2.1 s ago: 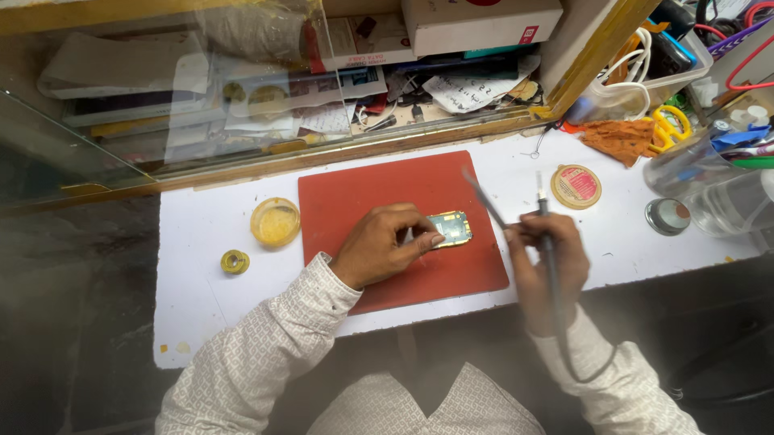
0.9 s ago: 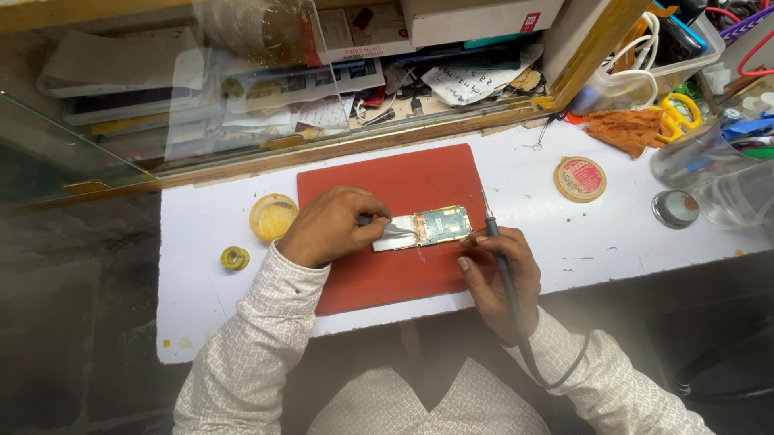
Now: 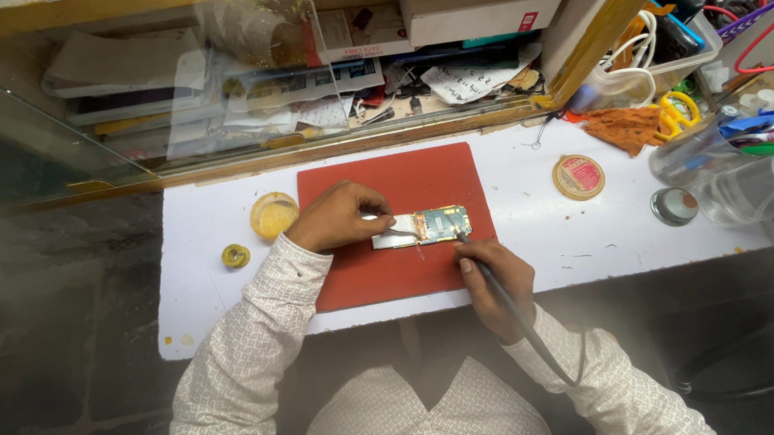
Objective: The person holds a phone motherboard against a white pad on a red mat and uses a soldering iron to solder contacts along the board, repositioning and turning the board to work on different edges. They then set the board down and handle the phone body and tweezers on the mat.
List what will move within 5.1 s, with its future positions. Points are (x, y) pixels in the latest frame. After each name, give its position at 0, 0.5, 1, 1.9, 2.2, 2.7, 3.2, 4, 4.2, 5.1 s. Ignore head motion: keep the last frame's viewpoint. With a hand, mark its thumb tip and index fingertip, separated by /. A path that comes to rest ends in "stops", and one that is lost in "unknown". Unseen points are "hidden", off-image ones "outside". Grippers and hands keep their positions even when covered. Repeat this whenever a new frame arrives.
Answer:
black soldering iron: (496, 284) (480, 288) (479, 288) (480, 288) (480, 287) (481, 287) (481, 286) (536, 233) stops
right hand: (467, 261)/(462, 248) (454, 270)/(455, 257) (453, 270)/(454, 257) (453, 268)/(453, 256) (454, 269)/(454, 256) (454, 268)/(454, 255) (456, 267)/(454, 255) (503, 221)/(505, 208) stops

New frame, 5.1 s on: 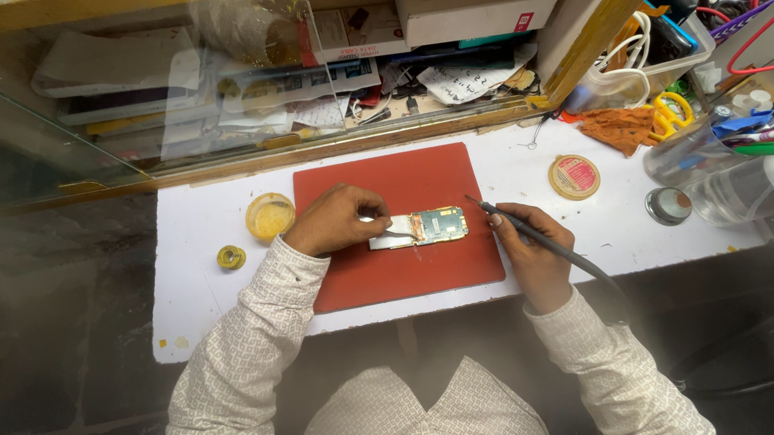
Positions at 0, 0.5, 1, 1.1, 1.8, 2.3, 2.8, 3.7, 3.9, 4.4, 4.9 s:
black soldering iron: (530, 232) (502, 258) (494, 263) (494, 263) (492, 264) (491, 263) (495, 263) (492, 266) (504, 263) stops
metal tweezers: (382, 228) (381, 228) (382, 227) (382, 228) (381, 229) (381, 229) (381, 230) (380, 229) (380, 229) (368, 216) (371, 203)
left hand: (384, 223)/(384, 220) (385, 224)/(384, 220) (385, 225)/(383, 221) (385, 224)/(384, 220) (385, 225)/(383, 221) (384, 225)/(383, 221) (385, 224)/(383, 222) (382, 225)/(381, 221) (381, 222)/(381, 222) (371, 205)/(367, 205) (376, 202)/(366, 187)
right hand: (496, 219)/(498, 207) (473, 253)/(468, 240) (463, 260)/(457, 243) (462, 260)/(456, 243) (460, 262)/(454, 242) (461, 262)/(453, 243) (463, 259)/(458, 242) (461, 263)/(454, 243) (473, 255)/(471, 239) (477, 251)/(476, 238) (479, 251)/(480, 237)

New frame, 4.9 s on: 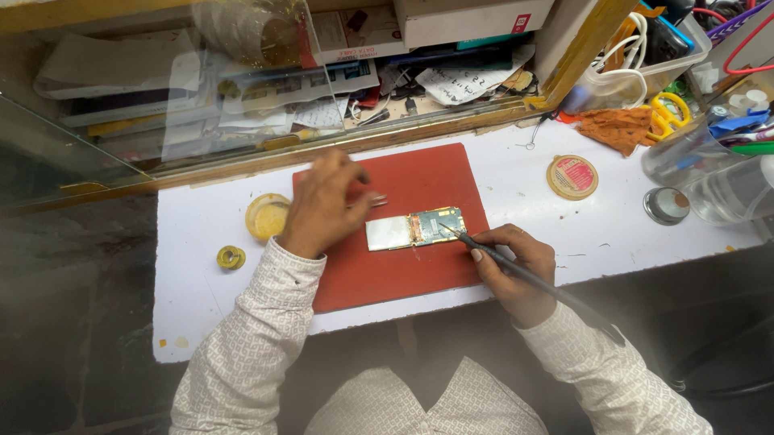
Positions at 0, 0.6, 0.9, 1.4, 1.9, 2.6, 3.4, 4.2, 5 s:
black soldering iron: (507, 263) (507, 271) (501, 274) (492, 275) (478, 285) (476, 283) stops
metal tweezers: (369, 203) (320, 224) stops
left hand: (375, 202)/(366, 188) (405, 247)/(403, 212) (401, 233)/(425, 211) (393, 234)/(417, 232) stops
right hand: (478, 251)/(478, 237) (482, 253)/(484, 241) (478, 257)/(479, 244) (465, 259)/(466, 246) (456, 269)/(455, 251) (453, 267)/(452, 249) stops

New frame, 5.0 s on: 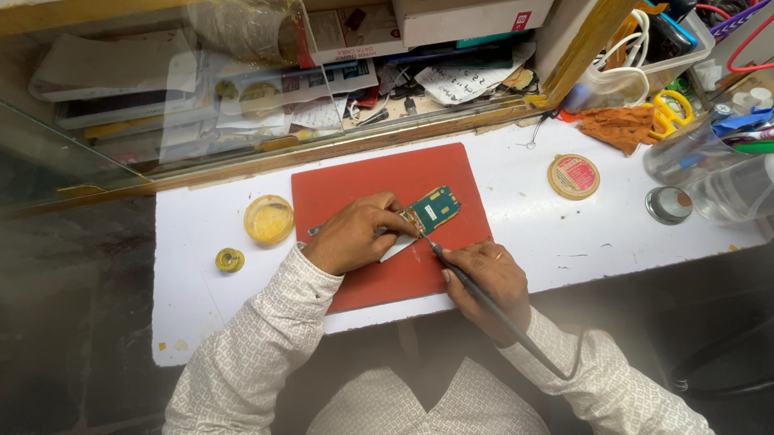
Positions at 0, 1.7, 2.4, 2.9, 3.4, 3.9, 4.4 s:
black soldering iron: (470, 284) (471, 285) (472, 284) (480, 283) (479, 283) (493, 276) (511, 287)
right hand: (447, 268)/(448, 249) (449, 270)/(448, 253) (450, 268)/(449, 252) (455, 264)/(456, 246) (455, 263)/(456, 245) (470, 254)/(470, 238) (489, 266)/(488, 257)

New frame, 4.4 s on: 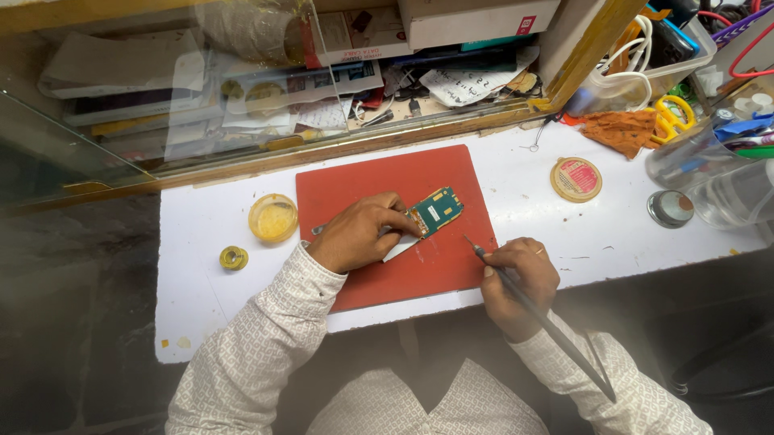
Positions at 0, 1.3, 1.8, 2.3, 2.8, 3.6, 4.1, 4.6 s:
black soldering iron: (513, 289) (540, 256) (493, 277) (482, 280) stops
right hand: (491, 267)/(490, 258) (504, 227)/(499, 222) (464, 267)/(464, 248) (454, 263)/(459, 245) stops

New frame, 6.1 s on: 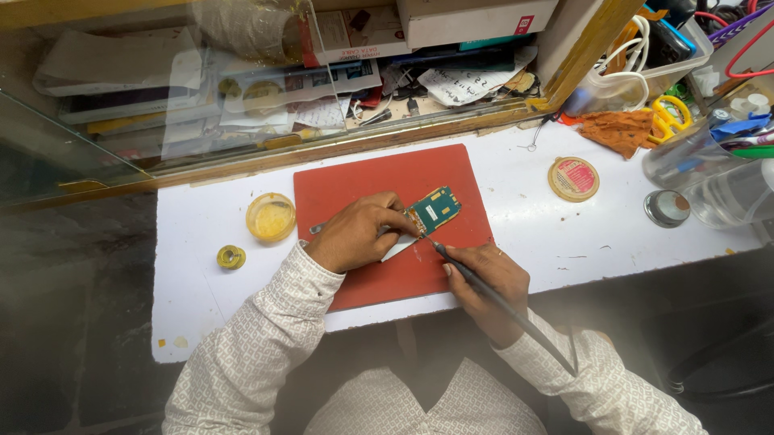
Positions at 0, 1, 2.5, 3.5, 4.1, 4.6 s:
green phone motherboard with white panel: (421, 219) (421, 219) (424, 221) (406, 196) stops
left hand: (392, 236)/(416, 232) (392, 235)/(416, 231) (413, 235)/(420, 211) (403, 203)/(408, 184) (409, 209)/(410, 187) (409, 207)/(408, 188)

